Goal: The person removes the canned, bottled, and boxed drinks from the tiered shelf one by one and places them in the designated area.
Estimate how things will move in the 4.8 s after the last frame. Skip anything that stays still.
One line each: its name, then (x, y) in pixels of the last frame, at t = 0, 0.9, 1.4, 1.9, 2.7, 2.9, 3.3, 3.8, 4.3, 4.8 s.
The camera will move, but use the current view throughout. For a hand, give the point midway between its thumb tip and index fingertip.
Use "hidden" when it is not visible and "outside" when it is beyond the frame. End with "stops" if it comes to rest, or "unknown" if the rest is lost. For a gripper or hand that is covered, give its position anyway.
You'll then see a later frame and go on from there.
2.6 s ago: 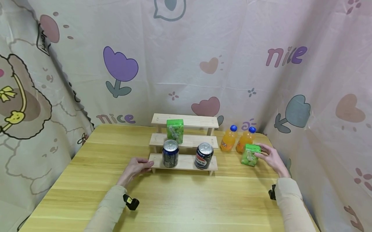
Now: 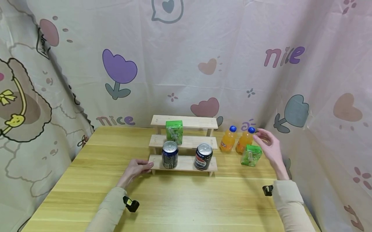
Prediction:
right hand: (254, 134) (225, 132) (205, 128) (191, 125) (177, 123) (174, 124) (171, 125) (171, 126) (172, 126) (176, 121)

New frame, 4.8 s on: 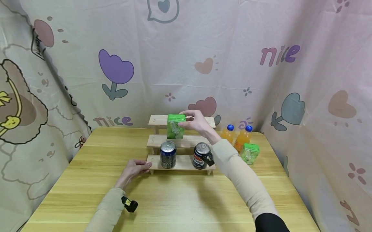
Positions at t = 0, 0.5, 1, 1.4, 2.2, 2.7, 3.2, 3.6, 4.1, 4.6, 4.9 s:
green drink carton: (176, 126) (183, 123) (196, 121) (208, 123) (223, 132) (228, 138) (229, 142) (230, 146) (230, 149) stops
right hand: (174, 121) (183, 116) (197, 115) (210, 118) (225, 128) (231, 133) (231, 138) (232, 141) (230, 145) stops

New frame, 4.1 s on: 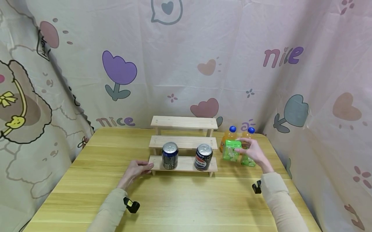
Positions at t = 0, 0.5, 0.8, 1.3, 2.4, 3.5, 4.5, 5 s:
right hand: (232, 146) (231, 148) (231, 148) (230, 149) (234, 149) (233, 145) (210, 155) (203, 153)

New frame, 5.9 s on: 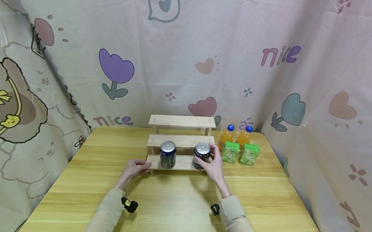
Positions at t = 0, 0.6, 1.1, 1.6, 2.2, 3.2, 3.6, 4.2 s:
dark Pepsi can: (201, 156) (201, 156) (205, 155) (212, 155) (224, 155) (241, 160) (246, 162) (252, 164)
right hand: (198, 152) (198, 152) (202, 152) (210, 152) (223, 151) (241, 156) (247, 158) (252, 161)

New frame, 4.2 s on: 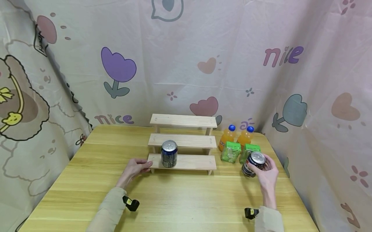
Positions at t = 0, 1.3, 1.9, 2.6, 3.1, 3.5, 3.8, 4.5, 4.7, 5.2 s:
right hand: (253, 161) (254, 165) (254, 164) (256, 165) (256, 162) (250, 155) (235, 150) (193, 151) (184, 151) (170, 150)

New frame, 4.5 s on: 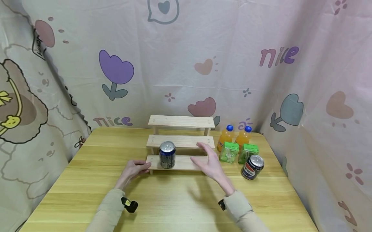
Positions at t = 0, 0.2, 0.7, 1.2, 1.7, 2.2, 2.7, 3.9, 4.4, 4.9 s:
dark Pepsi can: (167, 155) (167, 155) (167, 155) (167, 155) (168, 154) (167, 155) (168, 155) (188, 153) (201, 153) (211, 153)
right hand: (191, 151) (182, 151) (168, 151) (163, 150) (161, 151) (161, 151) (161, 151) (184, 150) (196, 149) (208, 148)

